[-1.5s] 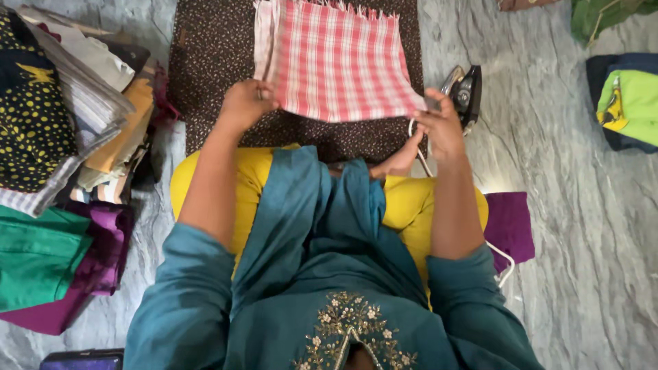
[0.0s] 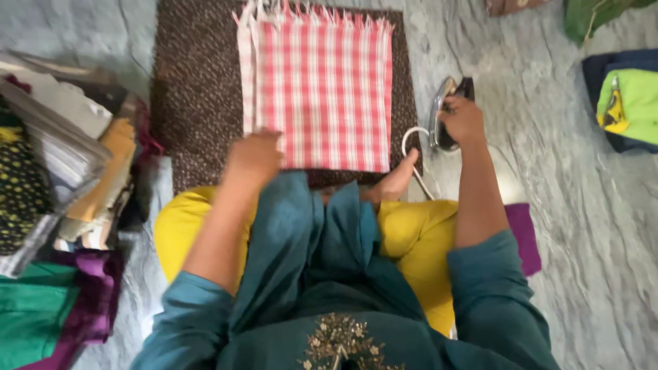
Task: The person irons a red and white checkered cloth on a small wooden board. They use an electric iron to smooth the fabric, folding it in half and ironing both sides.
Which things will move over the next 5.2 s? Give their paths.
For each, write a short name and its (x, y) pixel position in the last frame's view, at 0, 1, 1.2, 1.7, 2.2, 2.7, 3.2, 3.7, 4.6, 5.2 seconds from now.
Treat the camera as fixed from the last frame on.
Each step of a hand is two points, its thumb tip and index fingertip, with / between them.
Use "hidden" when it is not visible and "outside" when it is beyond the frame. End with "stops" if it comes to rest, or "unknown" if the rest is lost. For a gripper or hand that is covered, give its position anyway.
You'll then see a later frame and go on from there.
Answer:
black and silver electric iron: (452, 113) (396, 80) (334, 124) (334, 89) (332, 83) (316, 135) (287, 99) (297, 90) (323, 121) (332, 53)
left hand: (277, 159)/(278, 140) (334, 190)/(325, 159) (329, 182)/(321, 165) (329, 186)/(324, 173) (330, 186)/(322, 164) (329, 186)/(322, 166) (332, 191)/(323, 169) (331, 185)/(323, 165) (307, 109)/(300, 82) (310, 91)/(296, 71)
right hand: (440, 116)/(448, 105) (399, 76)/(414, 71) (335, 118)/(349, 108) (328, 88)/(350, 73) (328, 83)/(348, 68) (318, 141)/(321, 120) (285, 102)/(298, 82) (293, 90)/(313, 78) (319, 119)/(333, 106) (328, 50)/(344, 40)

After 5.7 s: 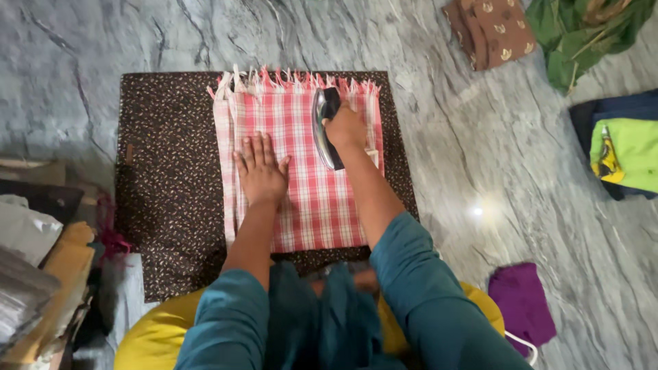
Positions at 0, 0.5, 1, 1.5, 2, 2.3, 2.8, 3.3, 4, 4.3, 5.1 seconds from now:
black and silver electric iron: (329, 127) (331, 157) (329, 202) (344, 197) (372, 133) (370, 107) (352, 118) (335, 153) (327, 201) (326, 192) (326, 131)
left hand: (287, 156)/(264, 135) (292, 180)/(259, 151) (297, 230)/(282, 212) (322, 240)/(317, 235) (357, 243)/(354, 223) (356, 246)/(355, 229) (358, 243)/(355, 229) (358, 238)/(361, 221) (347, 247)/(348, 232) (345, 249)/(343, 239) (355, 247)/(353, 231)
right hand: (323, 122)/(343, 108) (327, 151)/(345, 133) (324, 201)/(342, 179) (336, 194)/(358, 176) (364, 128)/(389, 113) (365, 101)/(388, 86) (345, 122)/(362, 96) (336, 161)/(341, 138) (332, 207)/(330, 178) (322, 193)/(336, 174) (321, 128)/(339, 114)

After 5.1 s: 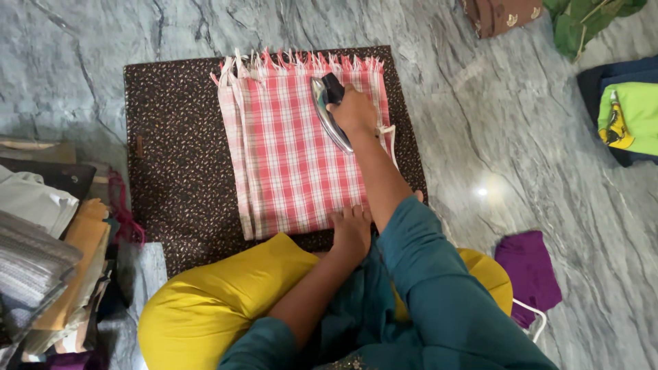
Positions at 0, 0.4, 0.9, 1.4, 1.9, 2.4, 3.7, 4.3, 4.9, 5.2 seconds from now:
red and white checkered cloth: (308, 150) (308, 150) (308, 150) (308, 150) (308, 150) (308, 150) (297, 141) (303, 145) (306, 146) (309, 149)
black and silver electric iron: (332, 111) (328, 136) (326, 183) (319, 200) (270, 149) (254, 115) (280, 209) (340, 169) (353, 152) (345, 172)
left hand: (365, 227)/(362, 212) (364, 228)/(361, 208) (361, 222)/(358, 206) (268, 218)/(266, 208) (269, 230)/(265, 225) (267, 233)/(266, 228) (241, 205)/(238, 196) (251, 186)/(246, 190) (246, 187)/(240, 182) (238, 185)/(234, 178)
right hand: (328, 108)/(345, 94) (324, 138)/(335, 120) (332, 192)/(339, 171) (328, 205)/(324, 176) (270, 152)/(277, 125) (252, 120)/(259, 89) (287, 213)/(286, 183) (336, 171)/(360, 150) (348, 151)/(371, 130) (339, 173)/(358, 149)

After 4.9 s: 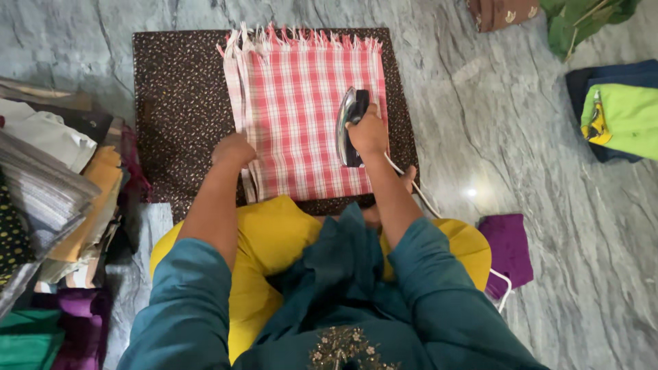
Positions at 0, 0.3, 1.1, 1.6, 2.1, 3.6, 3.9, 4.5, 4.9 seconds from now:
black and silver electric iron: (353, 126) (345, 142) (360, 128) (380, 88) (375, 94) (332, 82) (374, 86) (365, 118) (341, 133)
left hand: (250, 153)/(245, 148) (244, 149)/(240, 144) (275, 162)/(275, 157) (280, 170)/(275, 161) (288, 173)/(282, 143) (281, 165)/(277, 158) (279, 165)/(276, 160) (283, 173)/(275, 160) (268, 156)/(261, 149)
right hand: (348, 124)/(371, 107) (339, 143)/(358, 122) (353, 127)/(376, 110) (375, 84)/(398, 71) (371, 97)/(389, 80) (328, 79)/(344, 64) (370, 81)/(391, 69) (364, 118)/(373, 97) (345, 137)/(343, 117)

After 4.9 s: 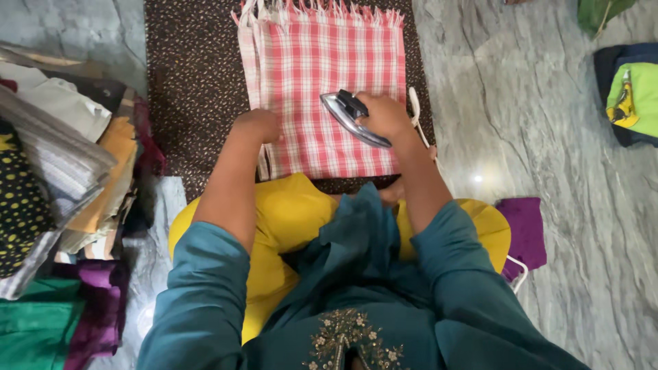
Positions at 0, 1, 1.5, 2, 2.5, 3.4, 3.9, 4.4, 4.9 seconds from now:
red and white checkered cloth: (327, 95) (327, 95) (327, 95) (327, 95) (329, 103) (332, 107) (330, 112) (327, 105) (322, 95)
black and silver electric iron: (355, 117) (279, 69) (278, 78) (319, 133) (332, 129) (331, 125) (329, 125) (324, 124) (313, 116)
left hand: (278, 139)/(271, 131) (275, 145)/(270, 131) (274, 144)/(273, 130) (267, 136)/(260, 127) (261, 64)/(263, 60) (251, 43)/(245, 39) (244, 33)/(241, 42) (256, 15)/(248, 4) (304, 168)/(295, 155)
right hand: (358, 121)/(357, 100) (280, 76)/(285, 43) (276, 85)/(279, 49) (314, 137)/(328, 108) (327, 133)/(343, 108) (328, 130)/(344, 106) (327, 130)/(342, 107) (322, 129)/(336, 102) (310, 118)/(322, 91)

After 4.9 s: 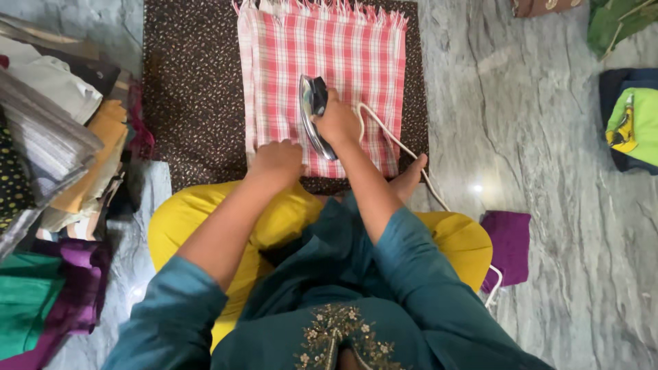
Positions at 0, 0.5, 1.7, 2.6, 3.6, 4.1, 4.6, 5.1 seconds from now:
black and silver electric iron: (317, 115) (313, 69) (355, 135) (364, 60) (372, 132) (381, 92) (390, 61) (383, 77)
left hand: (304, 168)/(295, 154) (306, 168)/(304, 157) (309, 159)/(298, 152) (316, 162)/(310, 144) (312, 155)/(299, 149) (311, 157)/(302, 150) (314, 161)/(307, 148) (315, 160)/(306, 150)
right hand: (313, 117)/(328, 91) (308, 68)/(329, 44) (351, 141)/(371, 96) (358, 65)/(385, 17) (367, 133)/(396, 96) (375, 93)/(408, 53) (386, 62)/(419, 21) (378, 83)/(399, 39)

